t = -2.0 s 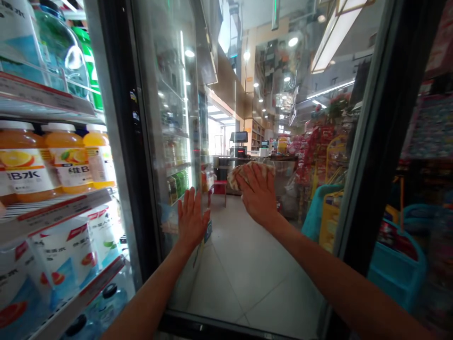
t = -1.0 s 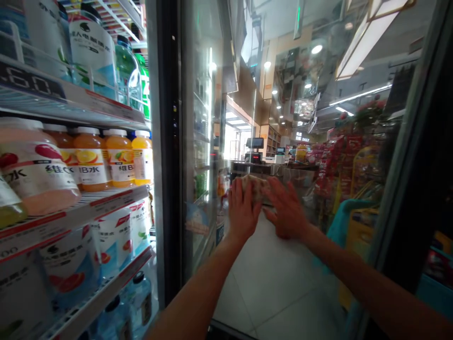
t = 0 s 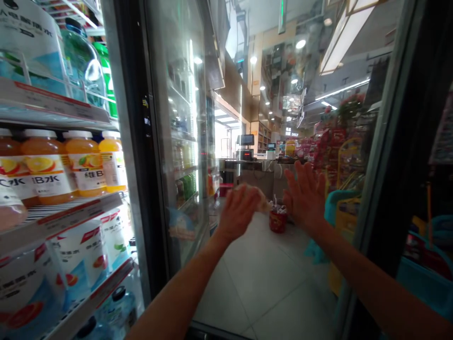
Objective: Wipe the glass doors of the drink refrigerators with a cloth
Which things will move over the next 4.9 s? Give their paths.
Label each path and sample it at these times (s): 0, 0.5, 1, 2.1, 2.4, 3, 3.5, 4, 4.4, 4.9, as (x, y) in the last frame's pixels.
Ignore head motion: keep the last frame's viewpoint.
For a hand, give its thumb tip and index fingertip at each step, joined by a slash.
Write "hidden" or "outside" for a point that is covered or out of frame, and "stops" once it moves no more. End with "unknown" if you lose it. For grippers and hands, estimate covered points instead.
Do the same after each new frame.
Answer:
beige cleaning cloth: (253, 198) (251, 223) (249, 217) (249, 173) (290, 205) (284, 193) (283, 183) (216, 162) (207, 160) (193, 153)
black-framed glass refrigerator door: (268, 165) (265, 167) (264, 169) (258, 163) (258, 163) (262, 163) (262, 162) (263, 160) stops
left hand: (243, 205)/(251, 191) (244, 229)/(256, 219) (244, 225)/(256, 215) (255, 185)/(258, 166) (290, 215)/(305, 205) (284, 197)/(287, 191) (282, 190)/(291, 175) (225, 162)/(222, 144) (213, 160)/(209, 142) (204, 160)/(200, 143)
right hand: (285, 190)/(285, 168) (282, 200)/(279, 181) (286, 203)/(282, 182) (321, 202)/(331, 178) (320, 206)/(329, 184) (301, 199)/(315, 174) (326, 188)/(338, 164) (305, 171)/(313, 146) (288, 172)/(291, 148) (288, 174)/(292, 150)

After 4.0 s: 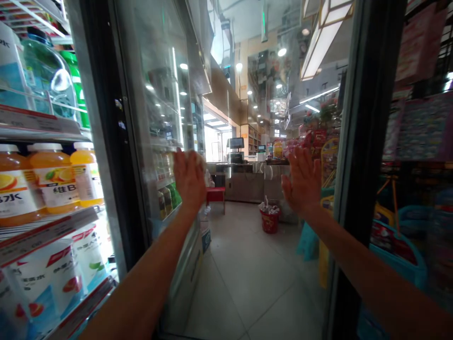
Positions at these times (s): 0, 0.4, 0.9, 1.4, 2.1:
beige cleaning cloth: (197, 171) (188, 169) (174, 163) (155, 194) (206, 204)
left hand: (206, 170)/(202, 153) (195, 168)/(190, 152) (186, 169)/(180, 152) (180, 190)/(171, 174) (203, 210)/(203, 196)
right hand: (282, 176)/(287, 152) (266, 177)/(267, 155) (266, 179)/(268, 157) (264, 184)/(265, 163) (249, 196)/(247, 175)

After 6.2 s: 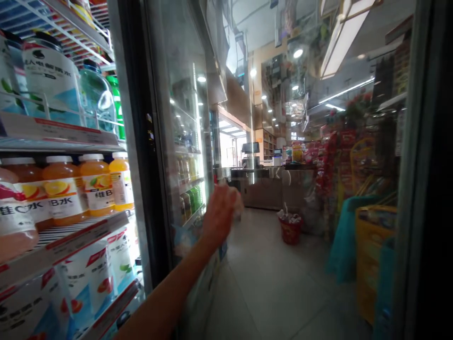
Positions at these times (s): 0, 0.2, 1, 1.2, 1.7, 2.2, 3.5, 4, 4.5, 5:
beige cleaning cloth: (231, 200) (253, 201) (234, 218) (193, 209) (194, 236) (267, 204) (237, 140) (193, 178) (204, 199) (203, 192)
black-framed glass refrigerator door: (282, 170) (282, 171) (282, 172) (275, 174) (277, 177) (272, 173) (267, 167) (265, 171) (266, 181) (249, 167)
left hand: (234, 214)/(241, 199) (240, 207)/(245, 192) (221, 221)/(226, 207) (212, 218)/(207, 203) (207, 238)/(201, 226) (253, 209)/(266, 196) (244, 154)/(246, 136) (215, 186)/(211, 168) (206, 208)/(203, 193) (205, 202)/(205, 185)

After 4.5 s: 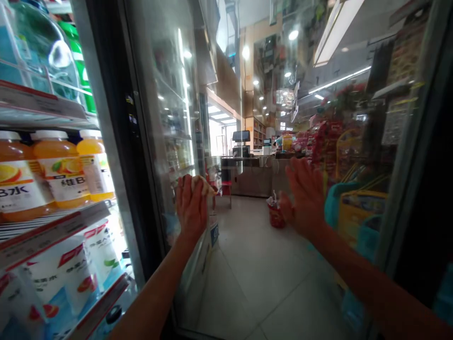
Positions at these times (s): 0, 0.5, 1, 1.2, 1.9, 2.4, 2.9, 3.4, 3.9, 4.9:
beige cleaning cloth: (197, 187) (197, 179) (212, 217) (240, 229) (324, 197) (356, 197) (359, 262) (302, 267) (297, 203) (179, 221)
black-framed glass refrigerator door: (269, 165) (249, 150) (266, 159) (264, 165) (250, 161) (252, 167) (242, 164) (253, 166) (261, 164) (278, 166)
left hand: (200, 198)/(197, 180) (198, 190)/(200, 171) (213, 226)/(216, 212) (228, 233)/(233, 219) (213, 234)/(200, 212) (210, 244)/(197, 225) (251, 256)/(247, 235) (247, 257)/(245, 234) (238, 253)/(233, 232) (156, 248)/(157, 226)
right hand: (285, 193)/(290, 167) (290, 199)/(292, 174) (302, 201)/(302, 174) (297, 221)/(294, 194) (309, 210)/(305, 191) (318, 232)/(313, 212) (354, 269)/(341, 250) (310, 265)/(291, 250) (285, 241)/(273, 223) (178, 249)/(168, 233)

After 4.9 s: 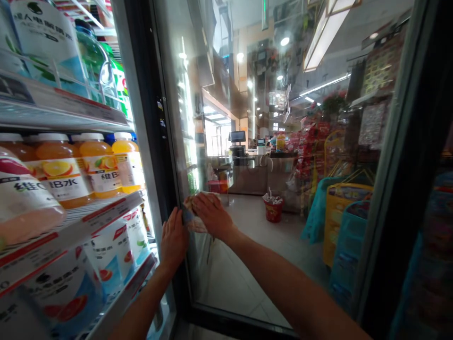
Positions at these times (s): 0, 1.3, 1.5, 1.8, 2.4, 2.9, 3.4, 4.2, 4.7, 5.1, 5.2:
beige cleaning cloth: (200, 206) (308, 131) (371, 96) (305, 107) (249, 118) (286, 108) (206, 96) (198, 97) hidden hidden hidden
black-framed glass refrigerator door: (277, 161) (263, 140) (264, 138) (264, 139) (263, 138) (271, 135) stops
left hand: (183, 227)/(182, 211) (236, 154)/(224, 133) (241, 154)/(229, 134) (237, 154)/(228, 134) (221, 138)/(206, 122) (308, 107)/(298, 92) (225, 95)/(217, 82) (227, 93)/(217, 81) unknown
right hand: (201, 227)/(193, 215) (315, 141)/(314, 120) (332, 125)/(343, 99) (292, 123)/(289, 104) (265, 120)/(255, 104) (309, 120)/(319, 86) (329, 113)/(331, 93) (334, 111)/(334, 90) (335, 112)/(334, 92) (336, 114)/(340, 88) (335, 114)/(338, 89)

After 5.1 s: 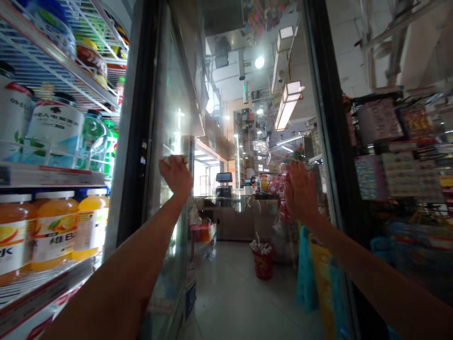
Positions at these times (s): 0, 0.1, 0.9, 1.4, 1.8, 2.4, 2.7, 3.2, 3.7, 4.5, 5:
beige cleaning cloth: hidden hidden (249, 153) (305, 170) (279, 177) (160, 177) (190, 181) (162, 195) (245, 199) (259, 200) (216, 193)
right hand: (288, 183)/(287, 165) (287, 183)/(286, 165) (331, 178)/(335, 153) (349, 175)/(352, 148) (302, 178)/(301, 157) (269, 181)/(266, 166) (267, 186)/(262, 172) (274, 187)/(269, 177) (279, 193)/(276, 176) (292, 196)/(291, 177) (289, 199)/(288, 181)

